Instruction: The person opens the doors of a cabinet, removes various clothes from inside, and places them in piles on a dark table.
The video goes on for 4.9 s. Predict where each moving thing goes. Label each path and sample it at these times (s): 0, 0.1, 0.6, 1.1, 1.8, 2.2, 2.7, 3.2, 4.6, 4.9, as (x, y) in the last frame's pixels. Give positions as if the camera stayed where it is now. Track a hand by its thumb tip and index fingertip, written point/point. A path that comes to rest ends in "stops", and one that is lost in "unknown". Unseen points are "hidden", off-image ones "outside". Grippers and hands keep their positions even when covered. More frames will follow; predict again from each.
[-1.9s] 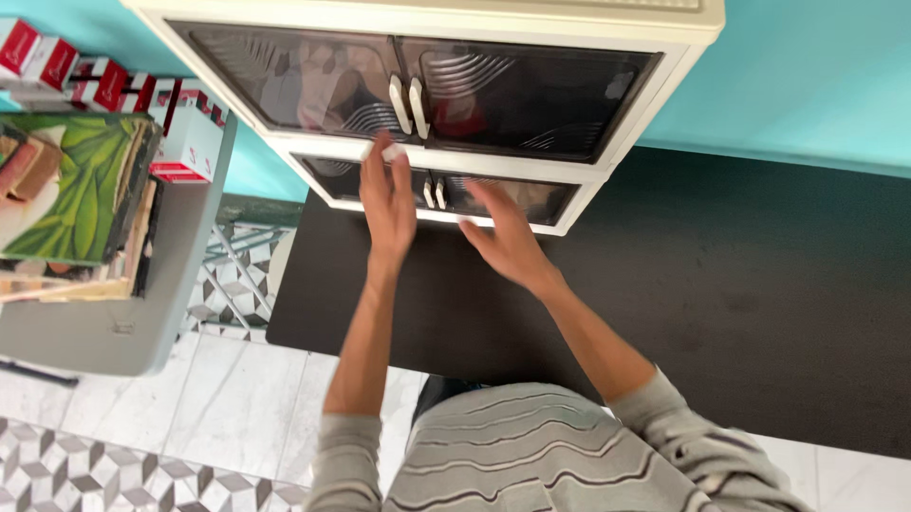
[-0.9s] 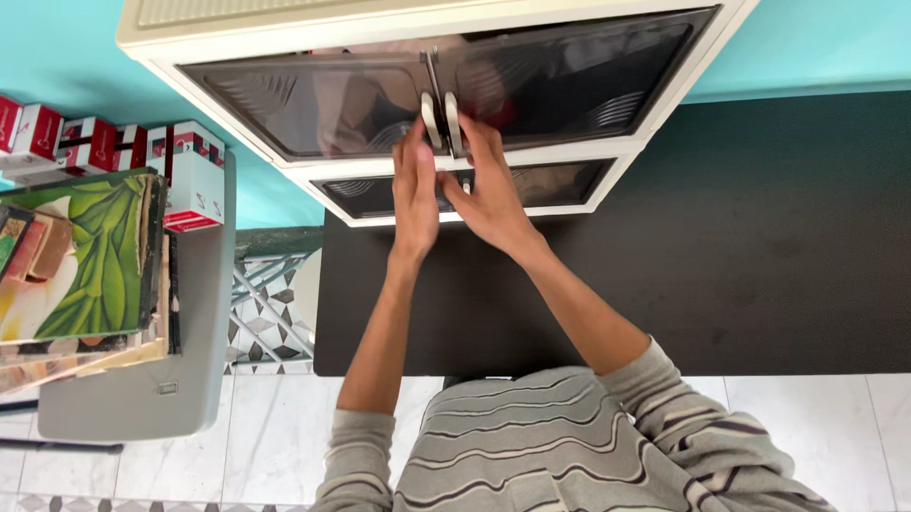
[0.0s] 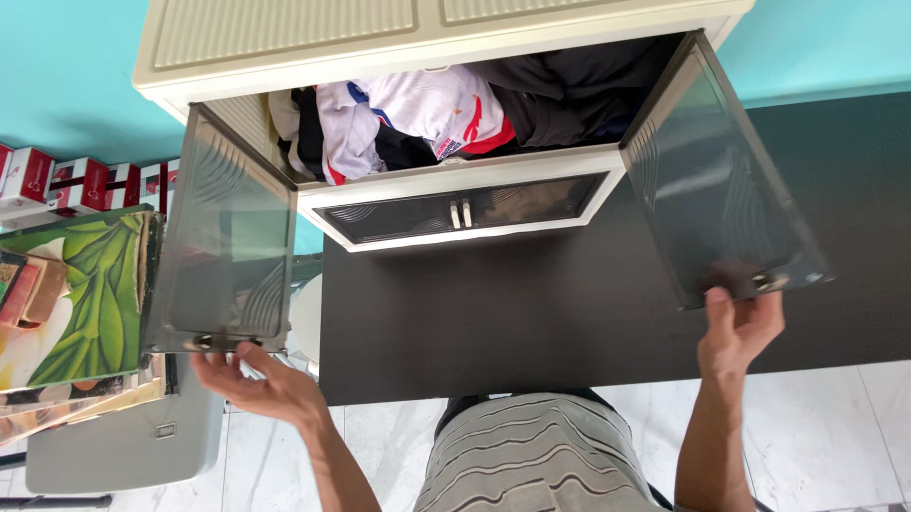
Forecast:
smoky translucent cabinet door: (228, 235) (224, 234) (197, 252) stops
red and white jersey: (413, 117) (413, 117) (413, 117) (413, 117) (403, 125) (422, 282) (461, 369) (422, 376) stops
charcoal garment: (562, 97) (562, 97) (562, 97) (562, 97) (522, 92) (552, 210) (545, 322) (536, 330) (498, 392) (498, 392)
blue garment: hidden hidden hidden hidden hidden hidden (598, 285) (579, 265) stops
white and yellow patterned shirt: hidden hidden hidden hidden hidden (350, 129) (350, 129) (342, 128) (416, 230) (482, 296)
left hand: (238, 346)/(193, 345) (227, 348)/(179, 345) (352, 307)/(320, 308) (422, 89)/(354, 64) (412, 122)/(381, 101) (434, 299)/(434, 298) (481, 345)/(468, 322) (328, 96)/(264, 80) (398, 244)/(403, 236) (414, 155)/(360, 114)
right hand: (719, 289)/(723, 281) (742, 284)/(751, 282) (771, 298)/(813, 290) (506, 98)/(559, 32) (530, 122)/(540, 95) (554, 268)/(580, 240) (565, 354)/(559, 326) (560, 374)/(550, 336) (506, 273)/(489, 261) (555, 305)/(542, 307)

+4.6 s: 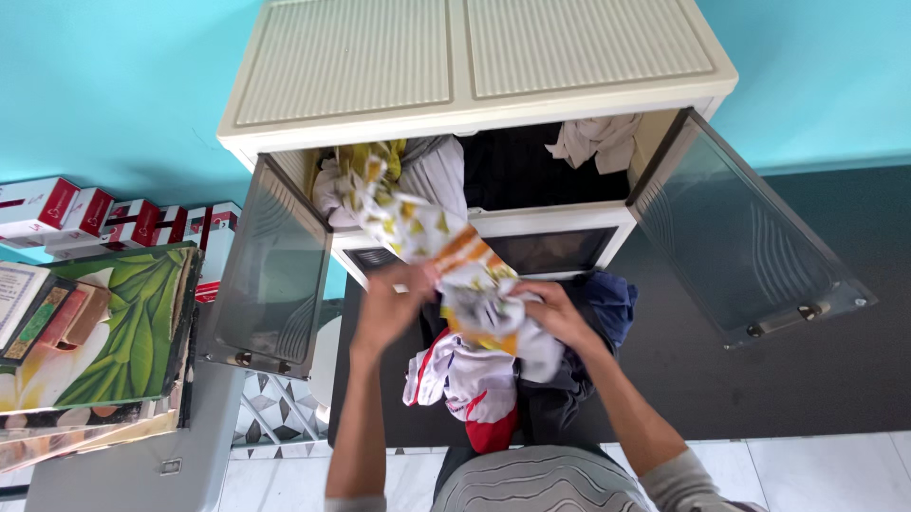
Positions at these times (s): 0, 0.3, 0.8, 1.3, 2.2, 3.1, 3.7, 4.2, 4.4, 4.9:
white and yellow patterned shirt: (448, 263) (503, 331) (500, 323) (552, 367) stops
gray garment: hidden (372, 153) (394, 140) (397, 172) (445, 261) (486, 322) stops
white shirt: (434, 174) (434, 174) (407, 197) (354, 216) (342, 199) (411, 234) (396, 255) (404, 255) (404, 258) (401, 262)
black garment: (520, 171) (520, 171) (520, 171) (520, 171) (520, 171) (520, 171) (463, 168) (482, 167) (503, 183) (538, 223)
cream beige garment: hidden hidden hidden hidden hidden hidden hidden hidden (399, 159) (338, 168)
left hand: (430, 276)/(434, 269) (447, 197)/(403, 159) (423, 162)/(409, 142) (437, 223)/(431, 215) (450, 194)/(407, 164) (462, 302)/(445, 279) (446, 326)/(414, 309) (416, 198)/(389, 183) (407, 206)/(383, 189) (434, 332)/(418, 304)
right hand: (526, 309)/(510, 298) (573, 343)/(560, 345) (563, 319)/(571, 291) (515, 281)/(517, 255) (511, 324)/(490, 300) (536, 271)/(547, 243) (472, 146)/(481, 113) (513, 195)/(522, 183) (524, 246)/(536, 235) (557, 341)/(560, 333)

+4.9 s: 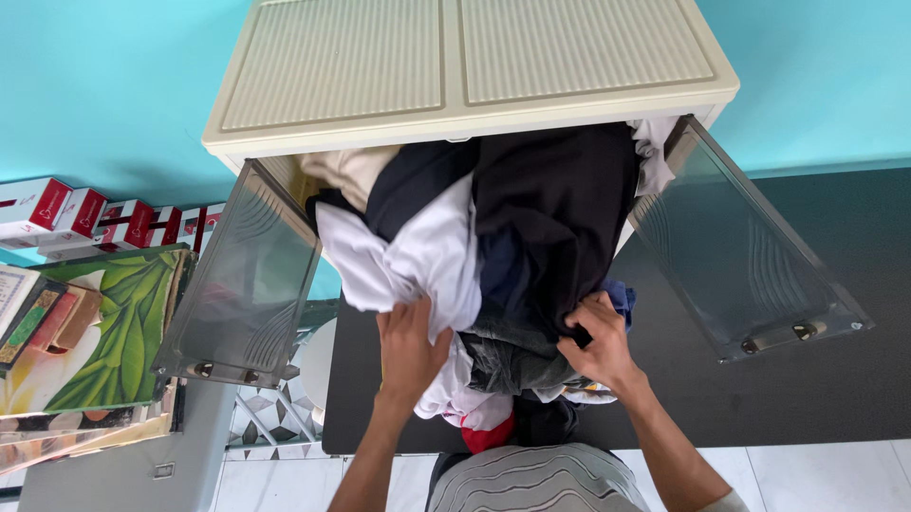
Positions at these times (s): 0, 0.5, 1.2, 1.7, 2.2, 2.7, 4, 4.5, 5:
smoky translucent cabinet door: (245, 277) (245, 277) (245, 277) (245, 277) (245, 277) (245, 277) (302, 293) (353, 227) (360, 198)
smoky translucent cabinet door: (740, 245) (740, 245) (740, 245) (740, 245) (740, 245) (740, 245) (573, 189) (547, 170) (548, 170)
white shirt: (413, 263) (453, 396) (439, 414) stops
black garment: (555, 220) (577, 305) (606, 322) stops
off-white garment: (653, 154) (653, 154) (653, 154) (573, 198) (559, 241) (499, 353) stops
dark navy shirt with white logo: (416, 182) (428, 302) (407, 334) stops
cream beige garment: (349, 171) (355, 351) (379, 366) stops
left hand: (447, 333)/(431, 305) (466, 424)/(457, 390) (481, 340)/(461, 317) (573, 212)/(540, 166) (514, 263)/(495, 234) (491, 352)/(482, 311) (300, 393)/(307, 384) (450, 270)/(436, 252) (475, 219)/(447, 198)
right hand: (571, 338)/(575, 330) (566, 447)/(559, 433) (557, 377)/(573, 328) (562, 367)/(576, 328) (570, 362)/(579, 323) (539, 388)/(529, 368) (519, 288)/(506, 252) (480, 260)/(474, 211) (546, 281)/(534, 249)

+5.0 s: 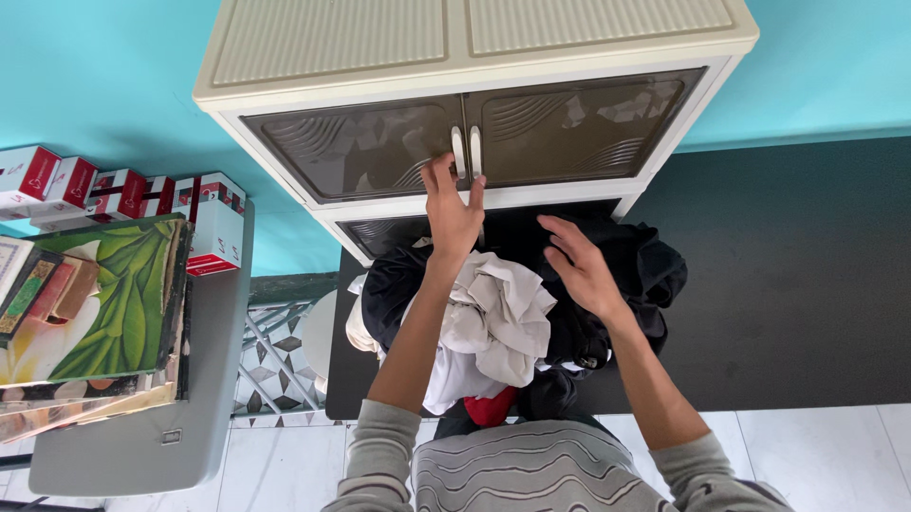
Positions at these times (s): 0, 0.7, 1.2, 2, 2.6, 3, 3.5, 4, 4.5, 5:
black garment: (619, 292) (619, 292) (610, 295) (587, 290) (824, 228) outside (855, 247) (866, 253) outside outside
off-white garment: (498, 313) (498, 313) (494, 313) (494, 306) (715, 275) (822, 236) (705, 270) (705, 270) (763, 257) (887, 192)
dark navy shirt with white logo: (391, 292) (391, 292) (391, 292) (391, 292) (391, 292) (391, 292) (391, 292) (391, 292) (713, 261) (761, 256)
left hand: (480, 181)/(453, 155) (473, 227)/(431, 208) (512, 338)/(446, 293) (496, 328)/(475, 311) (699, 313)/(686, 279) (821, 270)/(798, 233) (672, 297)/(633, 260) (714, 344)/(681, 283) (761, 335)/(751, 272) (762, 310)/(739, 270)
right hand: (548, 253)/(539, 219) (634, 281)/(631, 264) (601, 305)/(652, 263) (604, 293)/(614, 280) (754, 300)/(751, 293) (849, 248)/(862, 233) (755, 271)/(781, 245) (731, 309)/(772, 258) (842, 277)/(845, 252) outside

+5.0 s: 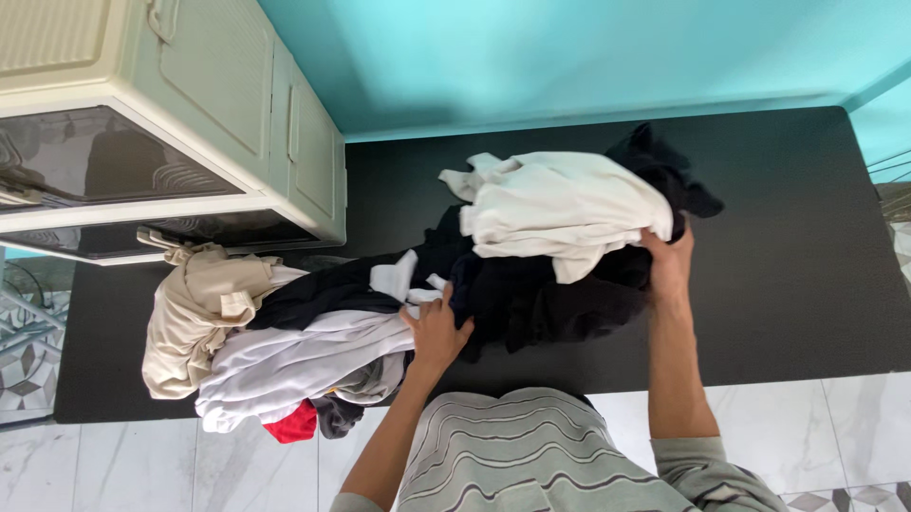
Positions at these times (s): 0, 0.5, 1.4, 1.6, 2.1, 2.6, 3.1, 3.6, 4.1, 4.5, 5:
white shirt: (306, 363) (290, 343) (555, 295) (542, 304) (506, 304) (561, 307) (670, 287) (697, 267) (727, 284) (804, 274) (804, 274)
black garment: (626, 242) (655, 223) outside (855, 296) (760, 318) (757, 326) (792, 305) (809, 268) (821, 270) outside outside
off-white garment: (562, 206) (588, 205) (897, 240) (815, 241) (714, 259) (727, 254) (820, 207) (791, 171) (794, 164) (864, 146) (864, 146)
dark navy shirt with white logo: (455, 270) (456, 240) (807, 239) (730, 262) (660, 276) (674, 274) (762, 222) (772, 201) (812, 192) stops
left hand: (473, 322)/(449, 282) (441, 257)/(440, 241) (732, 248)/(730, 225) (669, 258)/(661, 240) (608, 308)/(556, 290) (646, 316)/(639, 311) (718, 280)/(708, 258) (728, 247)/(694, 252) (722, 300)/(692, 259) (687, 299)/(668, 274) (511, 309)/(498, 302)
right hand: (638, 231)/(651, 205) (650, 237)/(679, 194) outside (854, 277)/(897, 248) (757, 292)/(793, 271) (762, 296)/(765, 293) (843, 271)/(839, 258) (816, 219)/(839, 203) (825, 213)/(850, 211) (853, 227)/(868, 220) (607, 273)/(601, 254)

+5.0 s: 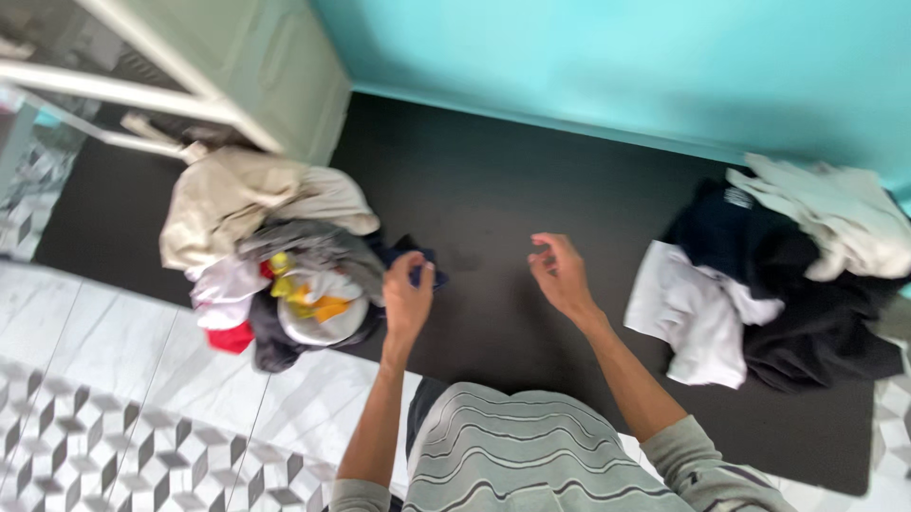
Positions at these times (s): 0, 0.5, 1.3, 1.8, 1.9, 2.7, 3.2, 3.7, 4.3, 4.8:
charcoal garment: (273, 341) (273, 341) (373, 319) (536, 278) (583, 279) (772, 313) stops
blue garment: (406, 259) (411, 272) (475, 228) (699, 251) (770, 272) (832, 444) stops
white and yellow patterned shirt: (316, 302) (336, 310) (431, 305) (620, 320) (678, 344) (795, 344) (812, 339) (805, 359) stops
gray garment: (316, 245) (316, 245) (402, 238) (621, 237) (687, 254) (871, 384) (872, 375) outside (843, 335) (896, 355)
cream beige garment: (242, 199) (242, 199) (329, 200) (391, 196) stops
left hand: (429, 265)/(419, 256) (327, 281)/(269, 288) (445, 294)/(440, 287) (614, 331)/(608, 316) (663, 363)/(662, 339) (680, 369)/(719, 342) (672, 396)/(707, 354) (666, 399)/(699, 361) (636, 344)/(643, 313) (465, 273)/(449, 252)
right hand: (532, 258)/(532, 237) (396, 301)/(407, 240) (471, 282)/(487, 277) (658, 336)/(679, 324) (717, 373)/(748, 342) (738, 403)/(776, 415) (807, 425)/(831, 411) outside (827, 352)/(893, 346) (671, 250)/(692, 229)

